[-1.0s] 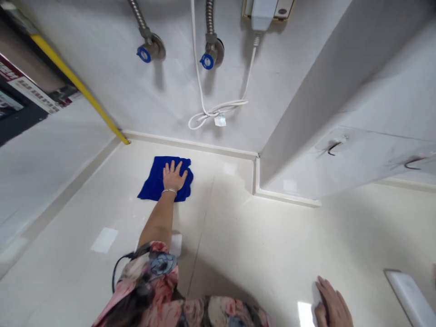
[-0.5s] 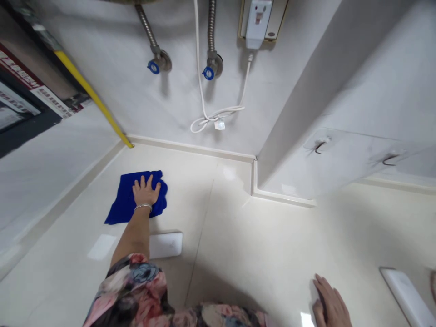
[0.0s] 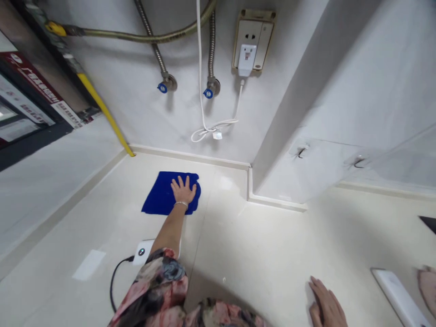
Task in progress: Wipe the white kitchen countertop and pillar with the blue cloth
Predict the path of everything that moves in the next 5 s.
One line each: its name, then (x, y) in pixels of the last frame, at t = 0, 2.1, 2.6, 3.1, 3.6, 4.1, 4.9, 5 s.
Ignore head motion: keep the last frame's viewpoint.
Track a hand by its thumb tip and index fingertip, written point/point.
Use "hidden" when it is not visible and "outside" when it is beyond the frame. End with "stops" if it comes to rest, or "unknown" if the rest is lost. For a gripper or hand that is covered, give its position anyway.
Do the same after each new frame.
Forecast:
blue cloth: (172, 193) (136, 189) (96, 229) (138, 208) (203, 196) (238, 242) (223, 209) (223, 205)
left hand: (194, 185)/(186, 177) (151, 176)/(142, 173) (114, 205)/(101, 206) (160, 188)/(147, 187) (224, 195)/(217, 184) (260, 258)/(261, 235) (240, 214)/(242, 203) (238, 208)/(240, 197)

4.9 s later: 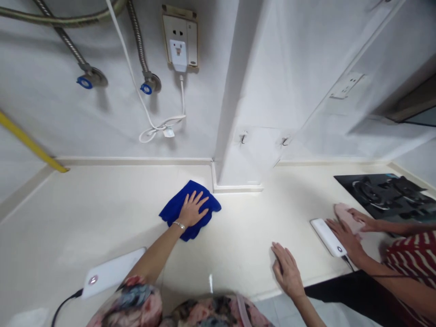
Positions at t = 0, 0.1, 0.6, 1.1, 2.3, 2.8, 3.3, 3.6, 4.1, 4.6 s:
blue cloth: (190, 209) (190, 206) (189, 202) (191, 205) (240, 235) (237, 222) (251, 211) (249, 187) (258, 154) (250, 157)
left hand: (208, 210)/(209, 198) (206, 204)/(206, 194) (207, 208)/(205, 205) (210, 213)/(205, 217) (243, 207)/(240, 199) (236, 195)/(232, 198) (236, 148)/(233, 150) (232, 140)/(230, 143) (227, 124)/(224, 127) (227, 126)/(224, 129)
right hand: (278, 262)/(272, 248) (278, 263)/(272, 248) (279, 263)/(273, 248) (253, 258)/(248, 248) (260, 238)/(248, 228) (270, 227)/(262, 213) (269, 217)/(267, 223) (290, 197)/(291, 203) (307, 143)/(297, 142) (291, 145)/(290, 153)

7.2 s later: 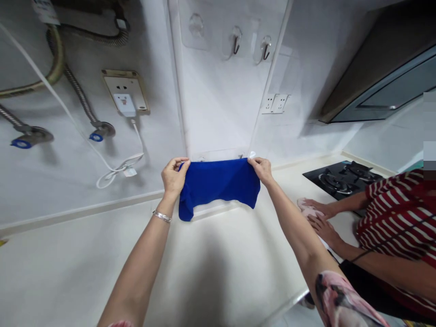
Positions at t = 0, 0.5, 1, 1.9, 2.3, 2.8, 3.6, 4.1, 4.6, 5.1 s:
blue cloth: (219, 184) (219, 186) (221, 184) (223, 185) (224, 200) (214, 227) (217, 271) (192, 260) (180, 255) (168, 255)
left hand: (189, 161)/(187, 160) (192, 169)/(188, 173) (194, 175)/(192, 180) (195, 177)/(196, 178) (190, 191)/(190, 189) (178, 222)/(176, 223) (217, 252)/(216, 249) (156, 227)/(156, 234) (136, 232)/(143, 234) (136, 228)/(139, 235)
right hand: (248, 158)/(254, 167) (246, 162)/(254, 170) (246, 163)/(247, 171) (249, 161)/(247, 162) (257, 179)/(254, 178) (259, 218)/(257, 219) (217, 293)/(211, 284) (236, 250)/(226, 240) (223, 242)/(218, 241) (213, 235)/(209, 234)

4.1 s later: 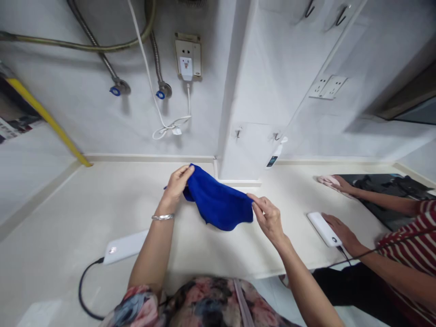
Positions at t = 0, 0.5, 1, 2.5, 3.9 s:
blue cloth: (218, 201) (208, 197) (200, 194) (213, 180) (212, 204)
left hand: (196, 169)/(194, 176) (181, 169)/(184, 174) (181, 168)/(181, 175) (186, 177)/(191, 170) (183, 190)/(189, 188)
right hand: (254, 205)/(246, 196) (243, 198)/(238, 198) (236, 190)/(232, 190) (244, 189)/(234, 184) (246, 191)/(242, 189)

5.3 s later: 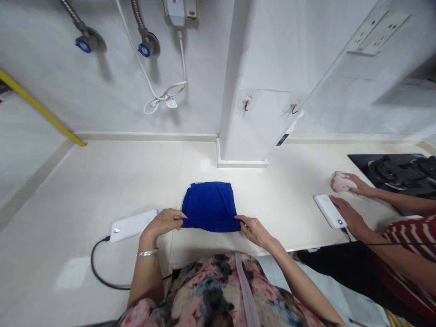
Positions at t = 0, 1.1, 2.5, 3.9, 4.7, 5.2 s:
blue cloth: (210, 206) (208, 188) (204, 150) (184, 164) (108, 166) (59, 205)
left hand: (181, 222)/(187, 221) (208, 190)/(215, 186) (211, 154)/(214, 148) (196, 166)/(193, 157) (123, 161)/(114, 157) (77, 191)/(61, 194)
right hand: (241, 222)/(233, 217) (229, 190)/(229, 181) (245, 207)/(242, 197) (245, 209)/(244, 200) unknown

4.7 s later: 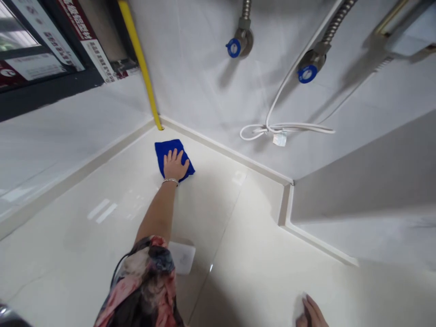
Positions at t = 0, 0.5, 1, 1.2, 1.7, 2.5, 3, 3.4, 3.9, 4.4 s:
blue cloth: (173, 159) (122, 179) (56, 241) (38, 260) (25, 271) (81, 224) (158, 184) (203, 185) (257, 225) (279, 272)
left hand: (187, 160)/(181, 151) (140, 173)/(128, 168) (88, 222)/(65, 222) (73, 238)/(49, 237) (62, 246)/(33, 248) (111, 206)/(85, 209) (177, 180)/(162, 173) (220, 187)/(210, 175) (272, 240)/(269, 218) (295, 302)/(301, 276)

